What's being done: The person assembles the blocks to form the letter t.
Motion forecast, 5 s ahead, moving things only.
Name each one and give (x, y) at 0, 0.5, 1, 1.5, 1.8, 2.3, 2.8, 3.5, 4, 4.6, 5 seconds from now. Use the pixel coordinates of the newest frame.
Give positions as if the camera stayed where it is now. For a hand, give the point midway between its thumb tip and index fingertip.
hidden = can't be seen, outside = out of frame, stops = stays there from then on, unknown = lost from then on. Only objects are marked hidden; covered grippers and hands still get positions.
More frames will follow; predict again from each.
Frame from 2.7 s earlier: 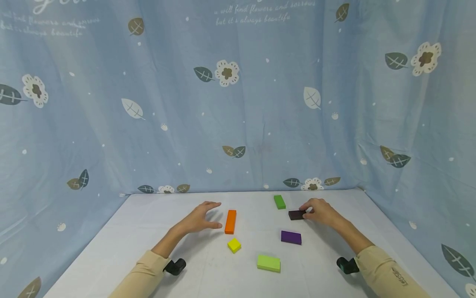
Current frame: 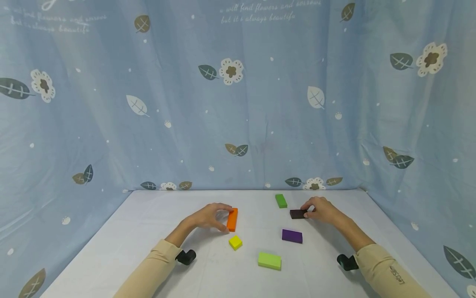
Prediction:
orange rectangular block: (232, 219) (233, 220) (234, 220) (236, 220) (238, 220) (241, 219) (243, 219) (249, 220) (252, 221) (255, 224) (255, 224)
left hand: (229, 222) (230, 224) (231, 224) (233, 224) (234, 223) (237, 222) (241, 223) (246, 224) (250, 226) (252, 228) (253, 228)

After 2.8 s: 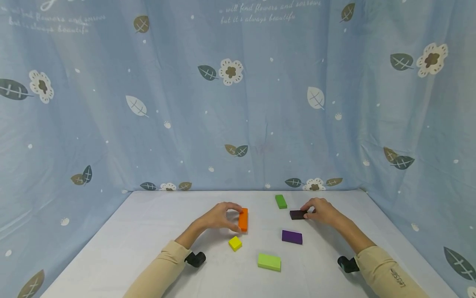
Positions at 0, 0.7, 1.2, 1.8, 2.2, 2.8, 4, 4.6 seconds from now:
orange rectangular block: (243, 220) (249, 221) (252, 222) (254, 225) stops
left hand: (240, 224) (246, 225) (249, 227) (252, 229) stops

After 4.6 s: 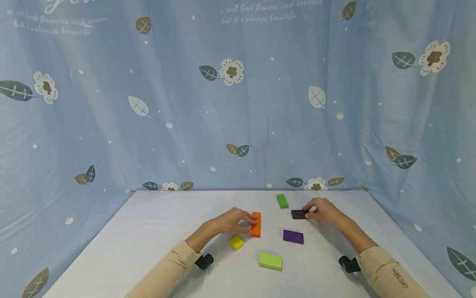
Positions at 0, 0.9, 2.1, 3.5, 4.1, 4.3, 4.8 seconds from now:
dark brown rectangular block: (300, 214) (300, 214) (300, 215) (299, 206) (294, 202) (292, 202) (285, 202)
right hand: (304, 216) (304, 216) (305, 218) (304, 209) (298, 205) (296, 205) (289, 204)

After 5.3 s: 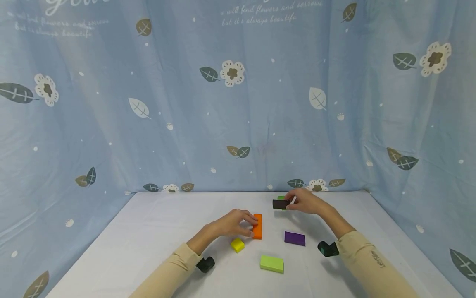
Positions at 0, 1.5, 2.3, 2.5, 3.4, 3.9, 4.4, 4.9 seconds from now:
dark brown rectangular block: (281, 204) (274, 207) (269, 210) stops
right hand: (285, 206) (276, 210) (271, 212) (270, 213) stops

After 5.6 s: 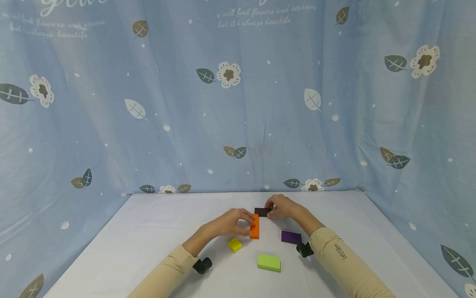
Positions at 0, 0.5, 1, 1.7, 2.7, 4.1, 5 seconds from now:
lime green rectangular block: (269, 262) (269, 262) (269, 262) (269, 262) (269, 263) (270, 262) (259, 241)
left hand: (252, 232) (255, 238) (261, 252) (265, 263) (262, 266) (262, 264) (251, 243)

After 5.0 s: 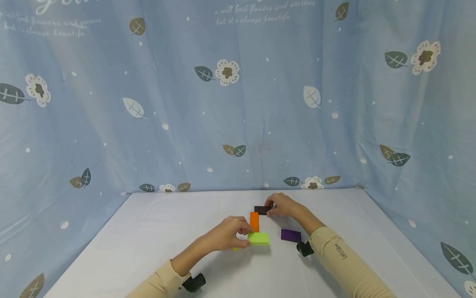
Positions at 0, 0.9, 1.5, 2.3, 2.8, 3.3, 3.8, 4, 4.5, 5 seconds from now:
lime green rectangular block: (258, 239) (243, 217) (243, 211) (244, 206) (245, 206) (246, 207) stops
left hand: (250, 242) (236, 221) (236, 213) (238, 207) (239, 207) (239, 209) stops

